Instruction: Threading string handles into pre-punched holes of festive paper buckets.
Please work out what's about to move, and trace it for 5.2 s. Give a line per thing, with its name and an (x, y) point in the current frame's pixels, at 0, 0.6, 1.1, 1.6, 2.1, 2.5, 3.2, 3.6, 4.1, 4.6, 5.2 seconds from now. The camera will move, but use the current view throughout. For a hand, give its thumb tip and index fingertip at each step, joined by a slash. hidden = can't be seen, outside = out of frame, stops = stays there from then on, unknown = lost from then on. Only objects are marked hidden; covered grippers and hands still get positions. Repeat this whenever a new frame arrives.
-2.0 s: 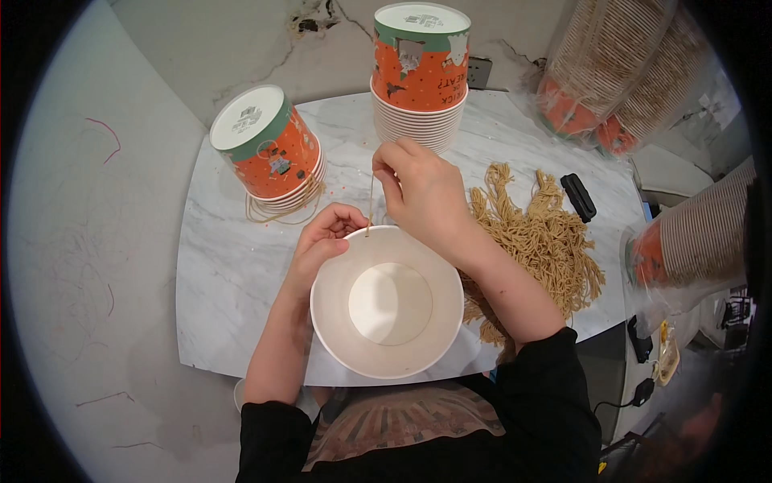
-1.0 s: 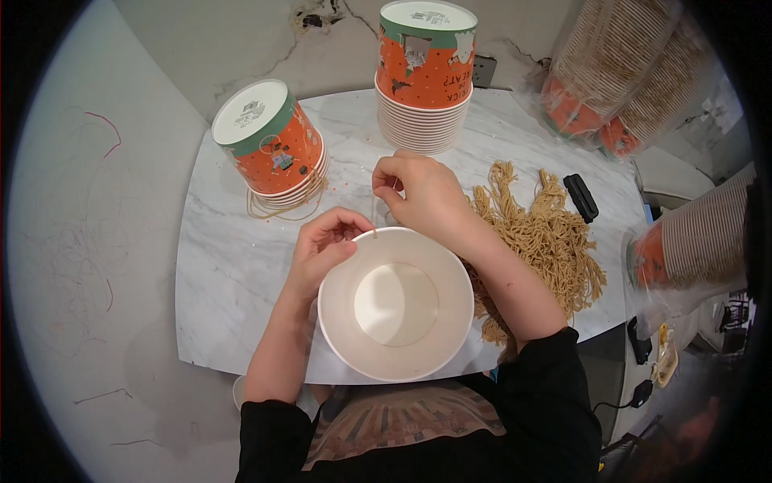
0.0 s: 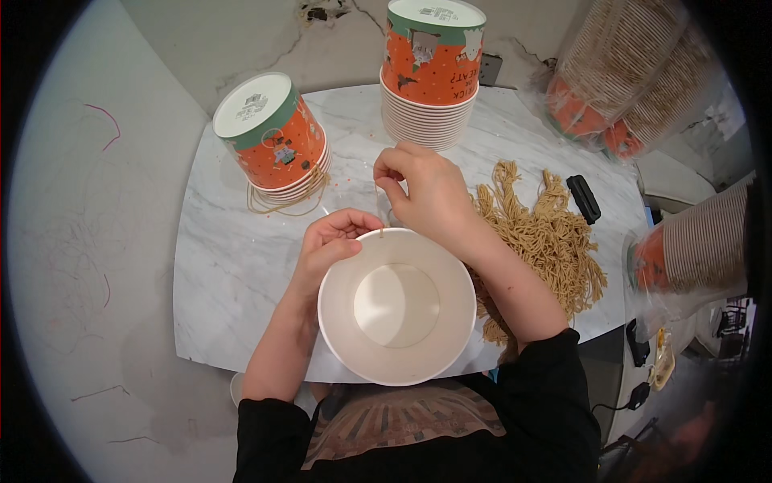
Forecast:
orange Halloween paper bucket: (397, 307) (396, 311) (398, 310) (399, 310) (382, 289) (328, 266) (339, 264) (337, 234) stops
tan twine string: (379, 209) (378, 212) (377, 210) (376, 210) (377, 193) (387, 157) (403, 153) (391, 220) (408, 205) (397, 206) (380, 230)
left hand: (358, 247)/(378, 228) (357, 250)/(375, 232) (361, 249)/(372, 224) (361, 249)/(375, 233) (334, 232)/(349, 220) (274, 209)/(295, 200) (292, 210)/(305, 197) (282, 197)/(277, 176) (391, 224)/(391, 181) (362, 230)/(365, 240) (370, 237)/(363, 252)
right hand: (391, 182)/(387, 182) (386, 182)/(382, 182) (386, 180)/(384, 179) (385, 183)/(382, 180) (405, 176)/(400, 173) (484, 133)/(481, 128) (583, 82)/(564, 64) (415, 216)/(399, 206) (434, 200)/(425, 188) (436, 205)/(431, 174) (392, 233)/(392, 225)

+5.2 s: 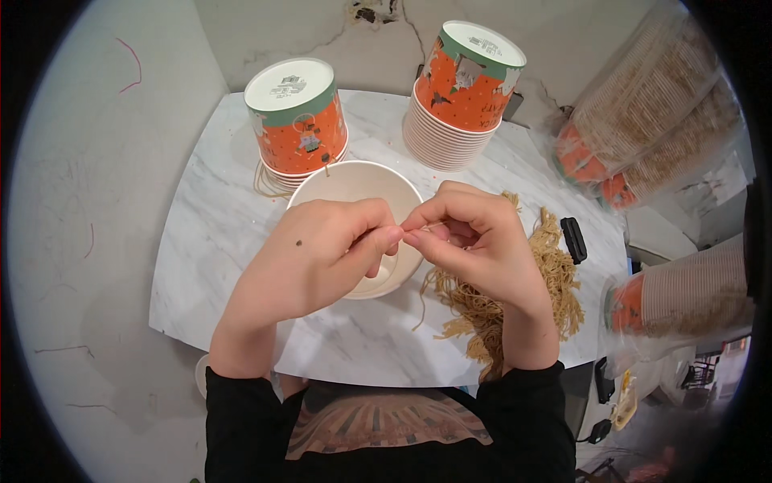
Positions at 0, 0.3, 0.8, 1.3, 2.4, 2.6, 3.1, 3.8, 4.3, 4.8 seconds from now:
orange Halloween paper bucket: (357, 227) (356, 226) (386, 225) (378, 243) (408, 306) (386, 322) (431, 315) (421, 312) stops
tan twine string: (403, 233) (430, 219) (420, 218) (433, 208) (420, 218) (414, 237) (405, 243) (386, 223) (391, 218) (400, 226)
left hand: (394, 238)/(381, 251) (390, 294)/(391, 271) (396, 245)/(406, 210) (396, 222)/(423, 192) (401, 220)/(395, 212) (400, 234)/(394, 224) (398, 243)/(397, 224) (378, 227)/(379, 198) (371, 232)/(366, 225) (393, 229)/(383, 226)
right hand: (414, 238)/(415, 231) (444, 222)/(442, 214) (440, 225)/(438, 214) (438, 223)/(441, 206) (444, 221)/(441, 215) (425, 234)/(421, 233) (415, 250)/(416, 240) (407, 250)/(403, 241) (405, 231)/(408, 226) (407, 230)/(408, 222)

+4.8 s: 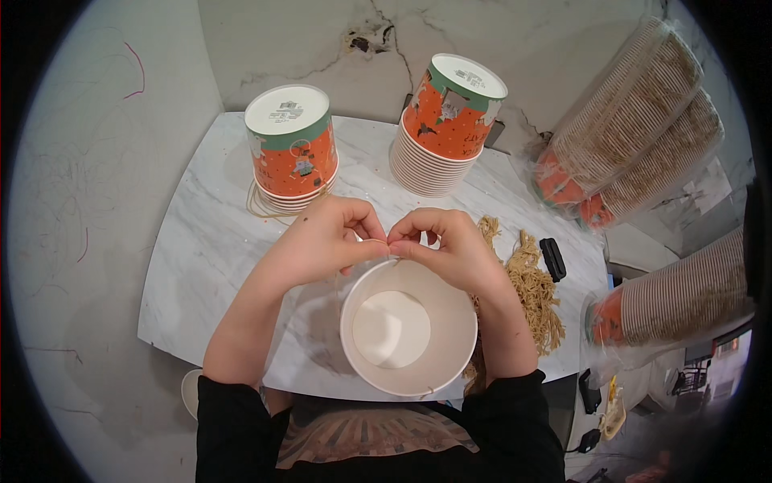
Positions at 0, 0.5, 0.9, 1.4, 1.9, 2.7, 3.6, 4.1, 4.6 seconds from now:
orange Halloween paper bucket: (409, 327) (406, 324) (404, 323) (402, 321) (402, 320) (400, 313) (396, 303) stops
tan twine string: (388, 246) (388, 246) (383, 250) (381, 246) (380, 244) (391, 234) (394, 223) stops
left hand: (382, 250)/(372, 246) (379, 252)/(386, 243) (379, 240)/(381, 239) (380, 235)/(378, 240) (377, 237)/(375, 239) (388, 226)/(387, 221) (392, 214)/(388, 210) (389, 216)/(382, 209) (385, 221)/(382, 213)
right hand: (395, 250)/(396, 243) (398, 252)/(399, 236) (389, 264)/(401, 248) (390, 254)/(401, 243) (396, 251)/(397, 241) (399, 238)/(401, 229) (400, 213)/(406, 213) (398, 217)/(402, 217) (399, 220)/(399, 221)

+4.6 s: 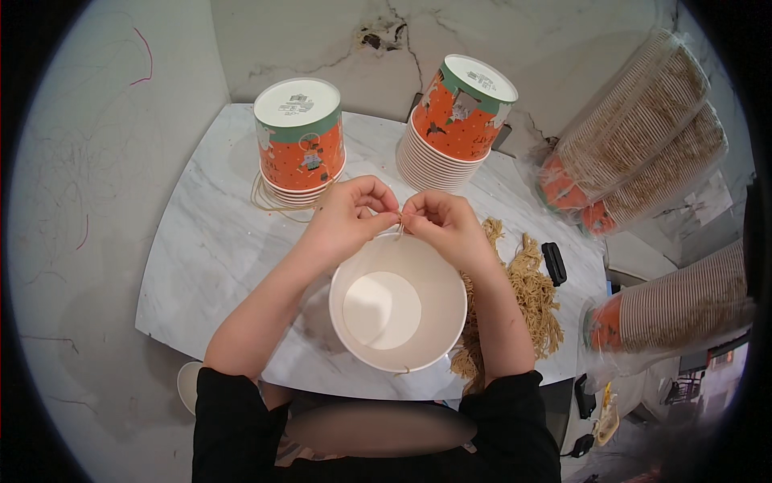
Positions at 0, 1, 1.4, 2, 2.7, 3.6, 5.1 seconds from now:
orange Halloween paper bucket: (398, 303) (395, 302) (394, 300) (395, 301) (399, 308) (398, 308) (401, 324)
tan twine string: (401, 226) (390, 224) (389, 220) (392, 227) (384, 228) (391, 224) (328, 263)
left hand: (392, 218)/(389, 210) (388, 213)/(379, 219) (382, 213)/(368, 219) (383, 224)/(379, 224) (379, 220)/(373, 227) (388, 210)/(385, 211) (337, 229)/(328, 219)
right hand: (406, 218)/(406, 220) (394, 230)/(400, 225) (399, 225)/(402, 225) (401, 229)/(404, 230) (394, 231)/(398, 232) (394, 219)/(396, 222) (384, 244)/(384, 255)

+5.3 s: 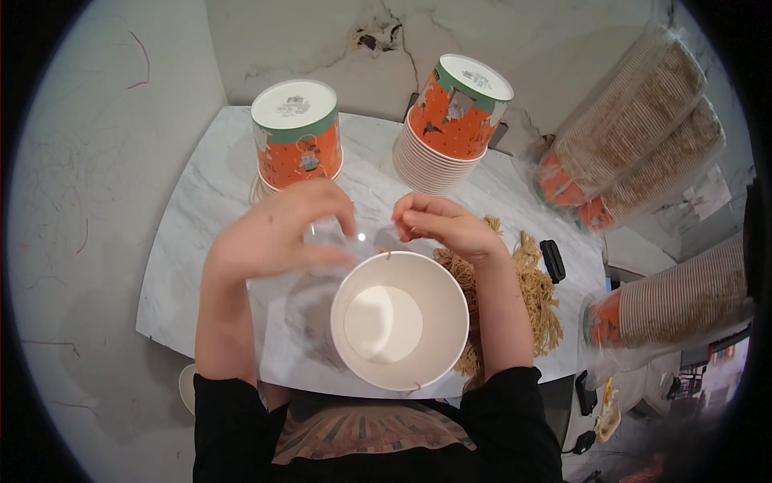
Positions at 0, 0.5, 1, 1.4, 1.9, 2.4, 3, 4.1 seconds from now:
orange Halloween paper bucket: (399, 320) (403, 311) (348, 101) (289, 62) (296, 116) (293, 131) stops
tan twine string: (387, 255) (388, 244) (224, 109) (223, 151) (283, 208) (283, 208) hidden hidden
orange Halloween paper bucket: (460, 106) (460, 106) (460, 106) (460, 106) (460, 106) (460, 106) (460, 106) (494, 61)
left hand: (341, 270)/(343, 242) (363, 310)/(378, 295) (220, 115)/(250, 97) (217, 117)/(225, 114) (250, 148)/(245, 128) (260, 150)/(248, 138) (423, 142)/(418, 101) (463, 34)/(430, 14)
right hand: (400, 218)/(397, 228) (457, 188)/(445, 178) (339, 237)/(442, 64) (265, 105)/(362, 33) (281, 144)/(350, 82) (309, 146)/(367, 103) outside (475, 265)/(474, 261)

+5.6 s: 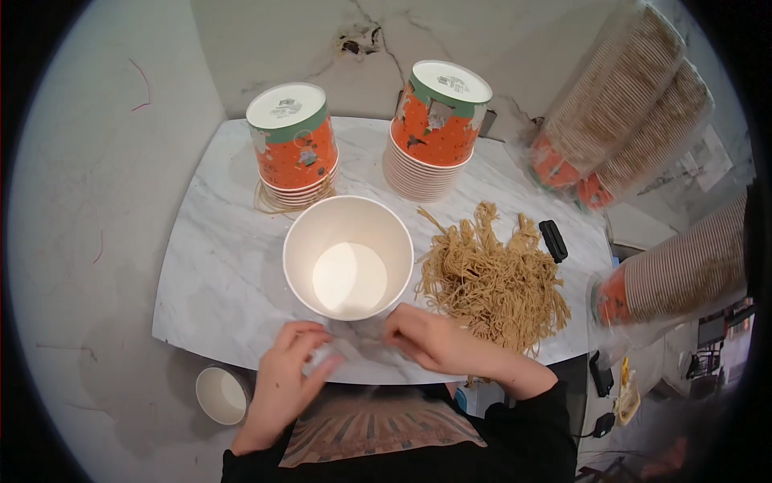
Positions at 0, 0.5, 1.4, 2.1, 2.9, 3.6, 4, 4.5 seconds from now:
orange Halloween paper bucket: (347, 257) (347, 257) (347, 257) (321, 278) (306, 288) (327, 306) (381, 321) (383, 342)
tan twine string: (362, 341) (357, 386) (390, 329) (374, 315) (367, 308) (377, 250) (353, 249) (349, 259)
left hand: (335, 362)/(327, 334) (348, 386)/(349, 384) (352, 315)/(371, 292) (362, 342)/(366, 305) (349, 311)/(345, 304) (371, 242)/(368, 236) (345, 236)/(347, 237) (354, 272)/(354, 263)
right hand: (394, 344)/(392, 336) (367, 386)/(356, 376) (391, 339)/(394, 331) (381, 327)/(383, 315) (383, 322)/(383, 309) (381, 257)/(389, 252) (355, 245)/(359, 247) (354, 260)/(360, 262)

